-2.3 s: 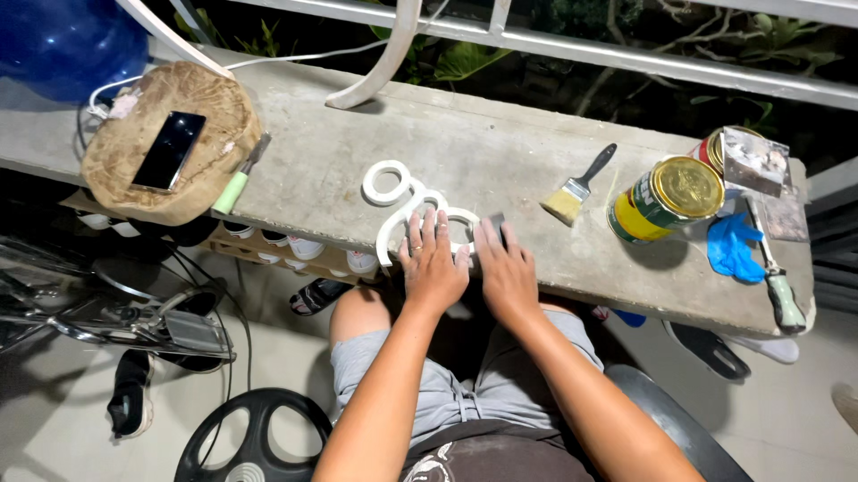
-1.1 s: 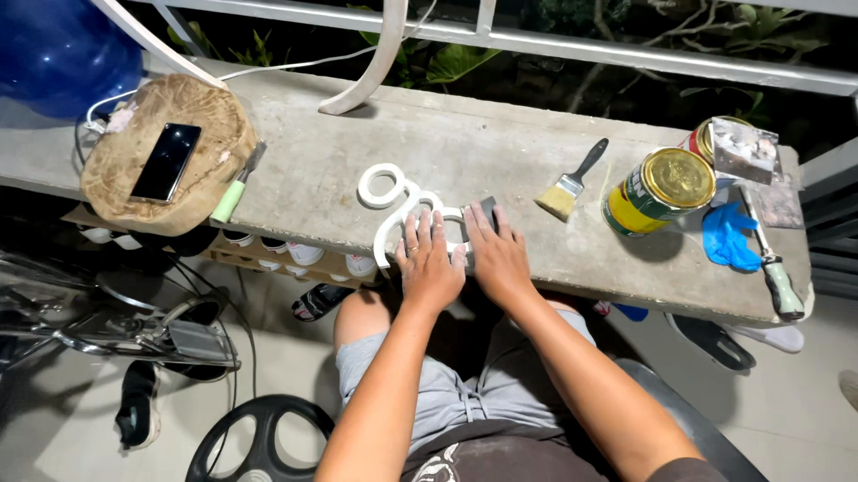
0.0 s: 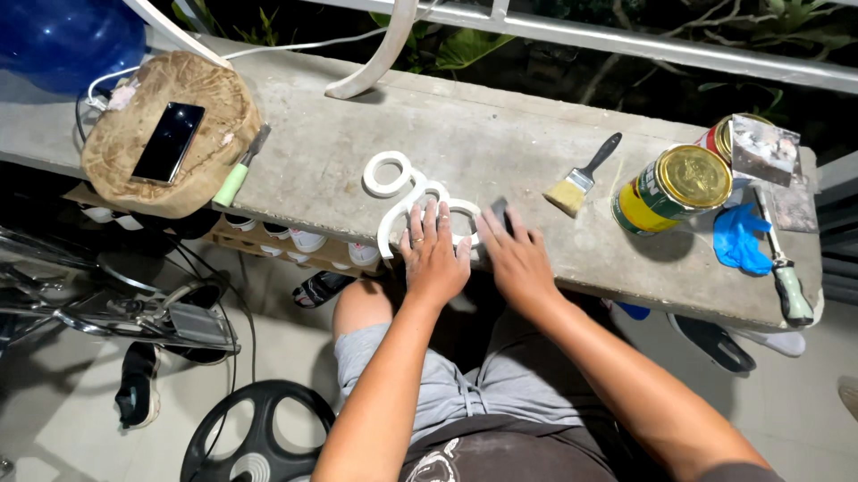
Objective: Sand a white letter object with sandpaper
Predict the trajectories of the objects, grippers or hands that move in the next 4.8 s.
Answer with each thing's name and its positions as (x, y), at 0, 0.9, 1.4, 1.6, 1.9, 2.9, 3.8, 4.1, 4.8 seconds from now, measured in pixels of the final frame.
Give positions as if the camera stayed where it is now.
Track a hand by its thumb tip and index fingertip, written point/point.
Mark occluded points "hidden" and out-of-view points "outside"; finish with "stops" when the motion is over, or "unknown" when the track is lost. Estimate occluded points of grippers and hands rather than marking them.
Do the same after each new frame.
white cursive letter cutout: (426, 197) (427, 200) (425, 201) (427, 203) (426, 201) (427, 200) (426, 201) (457, 206) (468, 201)
dark gray sandpaper: (500, 216) (493, 209) (492, 214) (482, 205) (491, 210) (496, 223) (477, 197) (503, 225) (492, 206)
left hand: (469, 242)/(443, 206) (468, 246)/(443, 209) (469, 246)/(443, 208) (468, 247)/(443, 210) (469, 245)/(443, 208) (471, 245)/(441, 207) (438, 230)/(438, 208) (445, 229)/(465, 204) (492, 261)/(456, 203)
right hand: (503, 254)/(479, 219) (492, 247)/(473, 212) (502, 254)/(474, 228) (494, 244)/(466, 221) (504, 249)/(473, 223) (501, 263)/(478, 230) (495, 229)/(458, 204) (526, 261)/(486, 233) (495, 257)/(474, 212)

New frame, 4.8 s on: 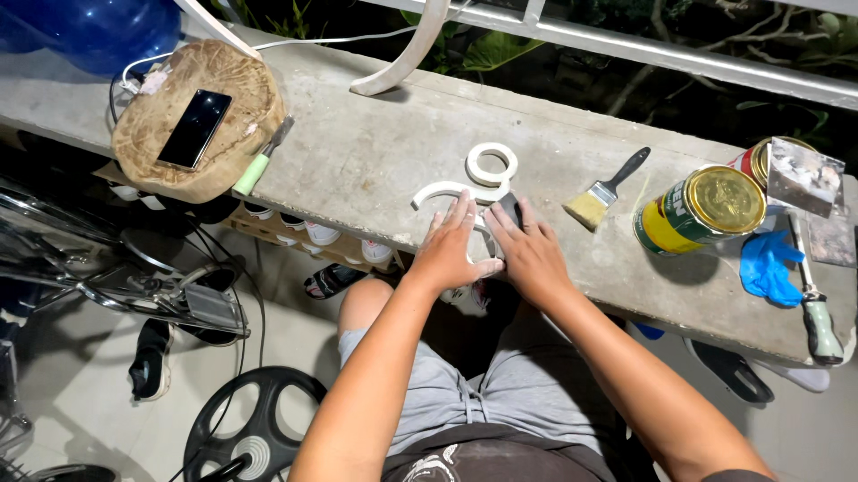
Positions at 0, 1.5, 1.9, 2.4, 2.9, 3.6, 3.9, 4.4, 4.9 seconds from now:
dark gray sandpaper: (508, 212) (519, 233) (518, 232) (507, 210) (515, 227) (512, 219) (506, 212) (504, 215) (496, 207)
left hand: (504, 267)/(472, 206) (502, 274)/(471, 207) (502, 274)/(471, 208) (498, 270)/(470, 205) (502, 272)/(469, 205) (504, 274)/(458, 194) stops
right hand: (508, 263)/(490, 216) (524, 275)/(497, 244) (523, 271)/(498, 241) (487, 259)/(485, 218) (516, 272)/(497, 238) (513, 263)/(495, 235) (510, 250)/(484, 223) (507, 253)/(484, 227) (485, 274)/(472, 215)

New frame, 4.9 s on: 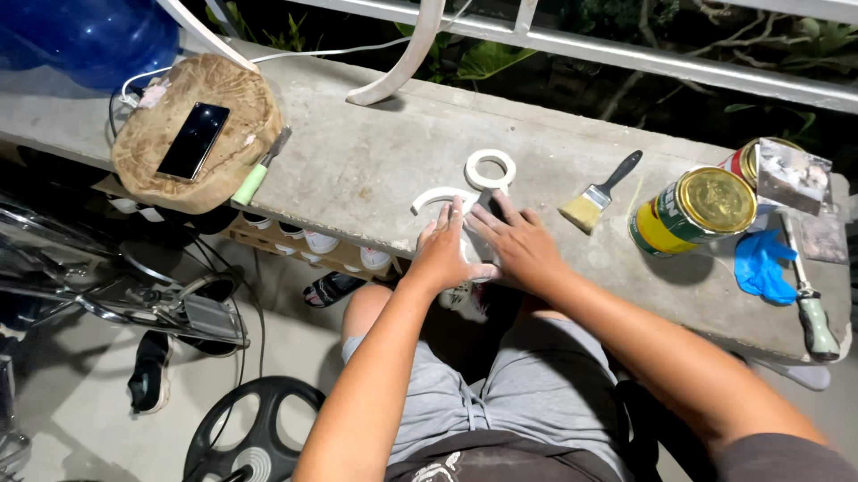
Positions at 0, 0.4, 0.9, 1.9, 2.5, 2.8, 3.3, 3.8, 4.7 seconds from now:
white cursive letter cutout: (476, 209) (478, 206) (492, 209) (503, 209) (501, 208) (504, 209) (509, 212) (499, 212) (497, 225)
dark gray sandpaper: (493, 209) (500, 212) (509, 223) (525, 236) (517, 221) (527, 220) (559, 258) (532, 271) (532, 286)
left hand: (501, 276)/(454, 198) (503, 274)/(455, 195) (502, 274)/(461, 200) (500, 271)/(476, 216) (501, 270)/(475, 217) (499, 269)/(474, 215) (502, 280)/(485, 261) (515, 258)/(500, 256) (510, 259)/(467, 246)
right hand: (484, 276)/(470, 217) (513, 251)/(484, 230) (517, 254)/(493, 238) (528, 267)/(500, 242) (526, 255)/(498, 226) (535, 257)/(508, 222) (564, 278)/(565, 236) (519, 284)/(526, 231) (521, 303)/(524, 262)

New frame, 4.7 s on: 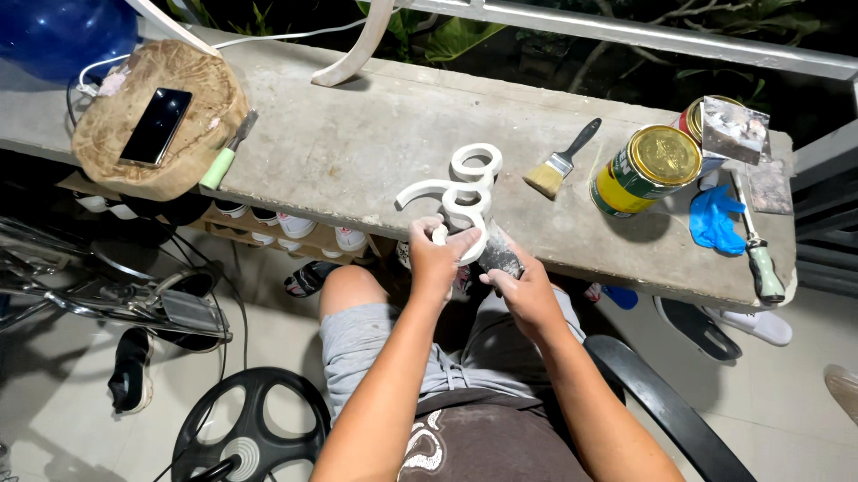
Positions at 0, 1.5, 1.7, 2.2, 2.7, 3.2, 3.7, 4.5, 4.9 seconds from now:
white cursive letter cutout: (464, 199) (472, 205) (454, 191) (447, 191) (460, 200) (453, 204) (422, 189) (423, 194) (460, 207)
dark gray sandpaper: (499, 254) (489, 261) (483, 264) (478, 269) (482, 255) (479, 262) (465, 273) (461, 271) (480, 265)
left hand: (477, 231)/(437, 223) (488, 230)/(473, 213) (471, 212)/(454, 201) (463, 211)/(449, 205) (478, 224)/(461, 216) (472, 224)/(458, 219) (444, 206)/(428, 203) (438, 214)/(424, 210) (476, 232)/(460, 226)
right hand: (489, 272)/(490, 232) (486, 280)/(480, 227) (490, 289)/(473, 221) (483, 287)/(464, 221) (479, 277)/(460, 214) (478, 284)/(464, 226) (475, 299)/(454, 232) (472, 300)/(455, 233) (475, 276)/(463, 221)

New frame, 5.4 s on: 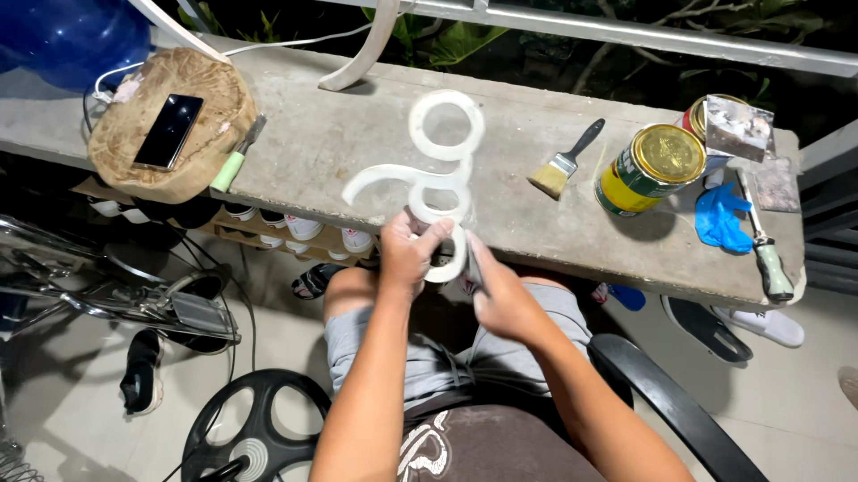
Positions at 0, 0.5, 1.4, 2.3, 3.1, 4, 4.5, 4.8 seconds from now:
white cursive letter cutout: (438, 195) (433, 186) (417, 177) (420, 183) (408, 188) (432, 166) (433, 157) (438, 165)
dark gray sandpaper: (472, 264) (472, 268) (471, 253) (477, 234) (470, 257) (482, 206) (482, 220) (478, 223)
left hand: (462, 215)/(447, 213) (455, 200)/(441, 205) (441, 193)/(431, 200) (444, 192)/(440, 199) (432, 192)/(430, 203) (454, 170)/(449, 184) (454, 168)/(444, 180) (454, 180)/(448, 184)
right hand: (481, 290)/(467, 230) (483, 295)/(460, 227) (477, 289)/(474, 212) (482, 271)/(483, 191) (485, 280)/(480, 208) (485, 242)/(485, 163) (492, 262)/(479, 182) (479, 251)/(461, 179)

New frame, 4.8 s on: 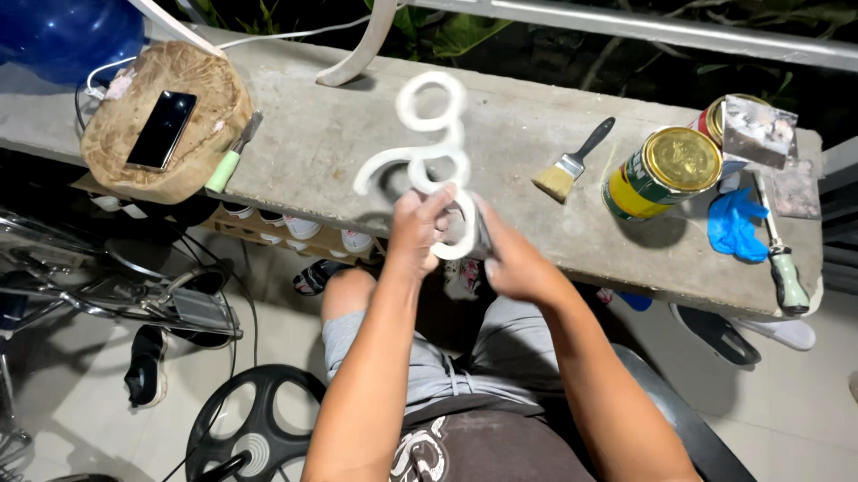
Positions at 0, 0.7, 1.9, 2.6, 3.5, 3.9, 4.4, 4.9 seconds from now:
white cursive letter cutout: (438, 167) (426, 153) (392, 164) (425, 166) (423, 172) (389, 183) (411, 194) (398, 200)
dark gray sandpaper: (479, 230) (472, 214) (465, 230) (479, 219) (478, 215) (475, 219) (512, 204) (507, 197)
left hand: (455, 184)/(448, 187) (445, 166)/(442, 174) (414, 164)/(409, 166) (449, 178)/(442, 180) (445, 180)/(437, 190) (414, 181)/(415, 181) (441, 195)/(460, 199) (475, 197)/(472, 160)
right hand: (479, 259)/(461, 184) (481, 248)/(475, 168) (470, 269)/(477, 190) (492, 255)/(485, 170) (488, 253)/(481, 171) (486, 266)/(477, 183) (476, 202)/(491, 182) (480, 209)/(498, 166)

